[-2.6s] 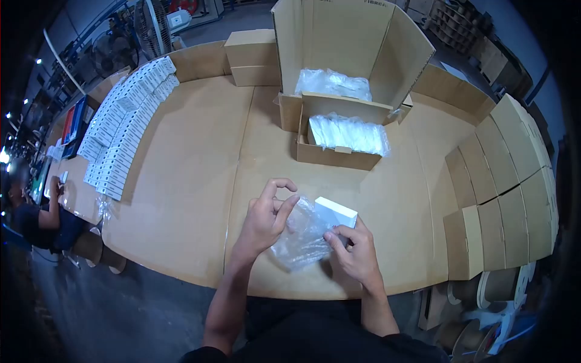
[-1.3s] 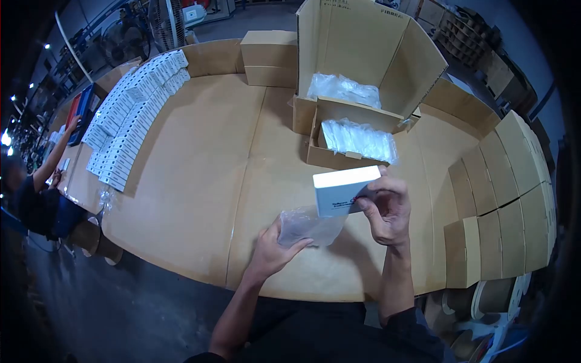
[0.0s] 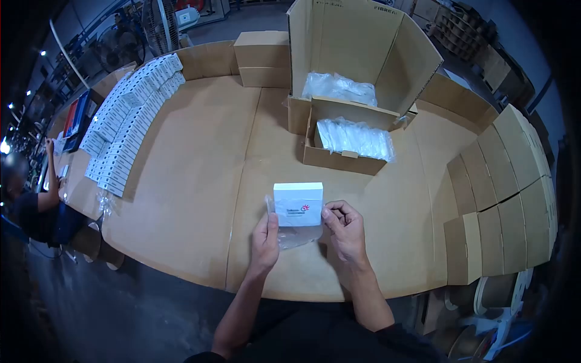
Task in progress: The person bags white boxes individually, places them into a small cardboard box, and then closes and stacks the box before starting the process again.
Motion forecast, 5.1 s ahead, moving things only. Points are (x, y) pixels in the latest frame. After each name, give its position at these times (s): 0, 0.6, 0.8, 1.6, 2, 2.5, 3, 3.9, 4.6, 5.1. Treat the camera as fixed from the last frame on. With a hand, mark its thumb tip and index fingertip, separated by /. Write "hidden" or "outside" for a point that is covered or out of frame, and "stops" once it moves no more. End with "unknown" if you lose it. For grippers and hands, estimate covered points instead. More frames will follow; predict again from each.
small white product box: (298, 204) (302, 214) (302, 220) (308, 213) (305, 219) (299, 219) (301, 222) (327, 121) (313, 127) (314, 131)
clear plastic bag: (296, 225) (301, 213) (301, 217) (305, 210) (305, 218) (297, 217) (299, 223) (326, 117) (314, 126) (313, 127)
left hand: (273, 215)/(284, 206) (271, 215)/(278, 195) (269, 217)/(269, 195) (295, 216)/(291, 197) (288, 214)/(296, 215) (270, 206)/(279, 203) (289, 229)/(293, 213) (291, 156)/(305, 132) (274, 160)/(296, 142) (271, 161)/(294, 141)
right hand: (323, 212)/(322, 208) (330, 212)/(331, 209) (330, 210)/(329, 209) (314, 219)/(324, 193) (321, 216)/(320, 219) (310, 227)/(308, 211) (314, 229)/(316, 213) (336, 134)/(342, 128) (307, 145)/(313, 138) (306, 168)/(311, 141)

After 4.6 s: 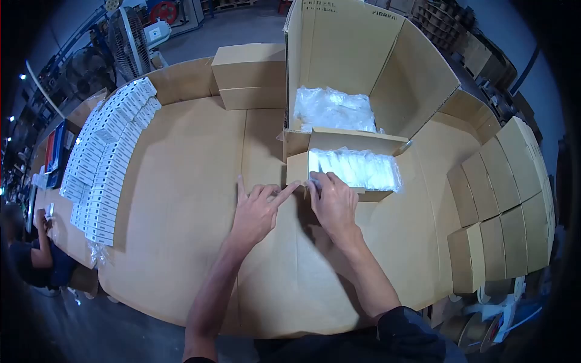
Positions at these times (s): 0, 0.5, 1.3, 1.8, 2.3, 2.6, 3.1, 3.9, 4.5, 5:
small white product box: hidden hidden hidden (97, 140) (96, 143) (120, 152) (378, 100) (400, 78) (366, 181) (346, 250)
clear plastic bag: hidden hidden hidden hidden hidden hidden (338, 96) (353, 80) (337, 225) (315, 291)
left hand: (273, 202)/(296, 182) (270, 204)/(294, 181) (117, 176)/(110, 155) (95, 144)/(95, 128) (96, 154)/(92, 144) (125, 177)/(115, 164) (322, 119)/(334, 113) (351, 64)/(348, 61) (299, 215)/(302, 213) (268, 278)/(279, 281)
right hand: (310, 185)/(315, 177) (311, 211)/(313, 180) (152, 158)/(137, 142) (119, 125)/(108, 118) (115, 130)/(105, 110) (118, 158)/(124, 132) (384, 111)/(374, 111) (388, 85)/(388, 72) (368, 201)/(354, 213) (343, 271)/(336, 263)

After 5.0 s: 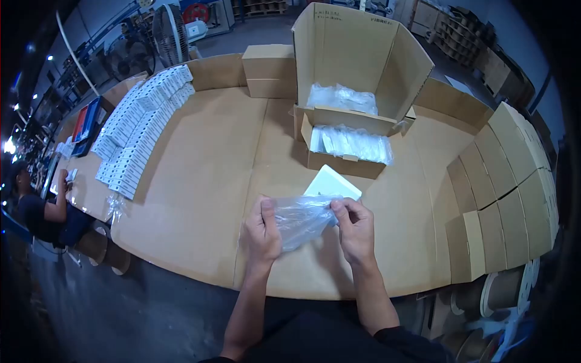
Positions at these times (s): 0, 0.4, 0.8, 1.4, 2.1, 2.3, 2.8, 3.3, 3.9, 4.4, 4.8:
small white product box: (332, 189) (333, 195) (331, 197) (332, 205) (340, 203) (345, 203) (316, 180) (310, 198) (294, 197) (298, 203) (298, 204)
clear plastic bag: (302, 221) (297, 217) (305, 221) (309, 224) (301, 206) (300, 208) (307, 224) (305, 222) (293, 218) (296, 211) (296, 202)
left hand: (264, 198)/(273, 211) (258, 191)/(264, 194) (302, 210)/(298, 201) (301, 213)/(297, 210) (308, 225)/(291, 197) (309, 224)/(291, 201) (308, 235)/(293, 210) (308, 235)/(294, 208) (269, 206)/(282, 199) (269, 202)/(283, 198) (266, 197)/(277, 184)
right hand: (329, 206)/(325, 204) (321, 214)/(323, 212) (318, 217)/(321, 212) (320, 224)/(323, 219) (325, 227)/(329, 223) (339, 220)/(338, 215) (335, 187)/(353, 177) (319, 190)/(327, 180) (314, 205)/(315, 196) (320, 198)/(320, 198) (316, 207)/(320, 187)

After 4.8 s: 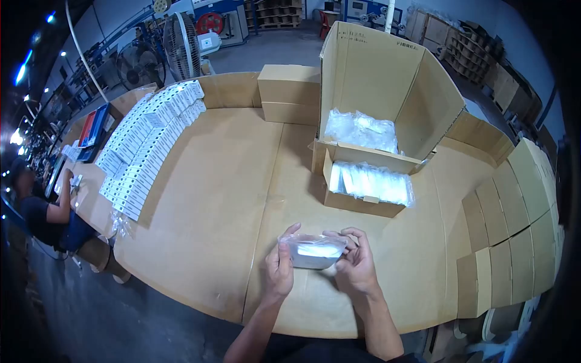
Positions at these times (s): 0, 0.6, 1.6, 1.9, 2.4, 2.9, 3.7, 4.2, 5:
small white product box: (316, 252) (320, 256) (327, 260) (330, 255) (355, 170) (346, 169) (350, 177) hidden hidden
clear plastic bag: (314, 250) (319, 252) (325, 262) (327, 257) (355, 166) (347, 165) (351, 175) hidden hidden
small brown cardboard box: (367, 190) (367, 190) (367, 190) (367, 190) (367, 190) (367, 190) (367, 190) (366, 191) (354, 236)
left hand: (283, 244)/(293, 227) (309, 249)/(315, 247) (318, 266)/(319, 251) (321, 257)/(322, 249) (325, 200)/(325, 164) (314, 192)/(322, 171) (314, 194)/(324, 171) (329, 174)/(323, 178) (321, 198)/(319, 199)
right hand: (335, 259)/(340, 236) (336, 255)/(334, 251) (336, 266)/(338, 253) (348, 263)/(346, 253) (361, 192)/(367, 181) (345, 187)/(353, 168) (328, 201)/(346, 175) (420, 186)/(416, 196) (413, 241)/(408, 237)

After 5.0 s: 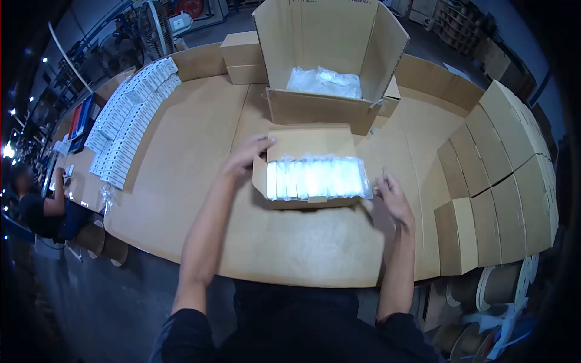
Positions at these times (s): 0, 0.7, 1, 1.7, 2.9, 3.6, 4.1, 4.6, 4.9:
left hand: (276, 141)/(277, 145) (297, 208)/(260, 146) (305, 201)/(275, 142) (306, 182)/(261, 129) (282, 204)/(282, 189) (292, 207)/(302, 192) (302, 208)/(297, 203) (304, 205)/(300, 208) (304, 204)/(299, 205)
right hand: (372, 179)/(369, 176) (331, 208)/(350, 168) (326, 202)/(348, 168) (311, 191)/(346, 167) (324, 210)/(326, 204) (330, 212)/(329, 194) (323, 204)/(326, 202) stops

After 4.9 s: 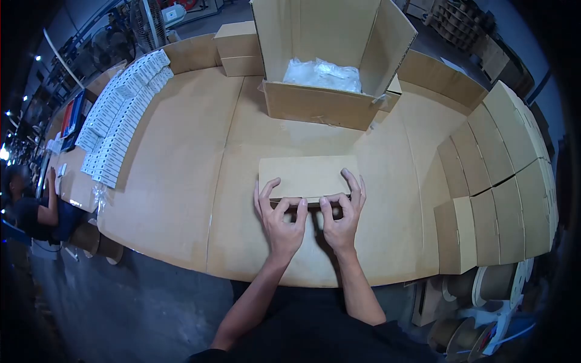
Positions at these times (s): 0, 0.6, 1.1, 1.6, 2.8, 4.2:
small brown cardboard box: (309, 181) (308, 176) (332, 167) (429, 163) (444, 169) (442, 166)
small brown cardboard box: (394, 88) (394, 88) (394, 88) (394, 88) (394, 88) (397, 74)
left hand: (303, 204)/(298, 205) (301, 196)/(290, 183) (291, 168)/(285, 156) (421, 143)/(410, 130) (439, 178)/(446, 139) (411, 93)/(394, 79)
right hand: (321, 202)/(327, 203) (321, 196)/(337, 188) (370, 215)/(382, 190) (438, 209)/(454, 191) (450, 259)/(472, 254) (426, 95)/(411, 86)

